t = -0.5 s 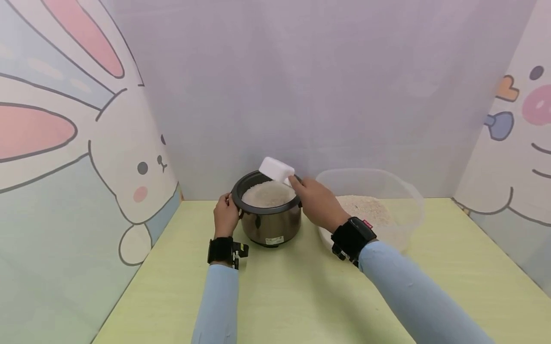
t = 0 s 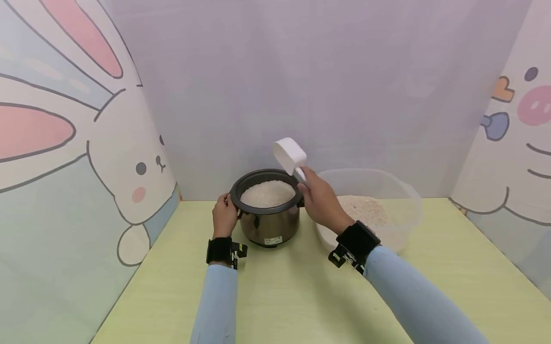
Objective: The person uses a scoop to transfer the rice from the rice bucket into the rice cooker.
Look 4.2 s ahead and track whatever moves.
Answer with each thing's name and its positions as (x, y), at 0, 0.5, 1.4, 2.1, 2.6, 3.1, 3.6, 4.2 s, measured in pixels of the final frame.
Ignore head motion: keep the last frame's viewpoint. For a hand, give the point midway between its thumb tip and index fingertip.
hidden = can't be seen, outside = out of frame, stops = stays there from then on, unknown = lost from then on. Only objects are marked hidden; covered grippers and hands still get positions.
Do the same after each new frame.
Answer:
white plastic rice scoop: (294, 163) (315, 185) (306, 243) (307, 252) stops
right hand: (303, 177) (317, 199) (303, 255) (303, 258) (308, 263) (312, 265) stops

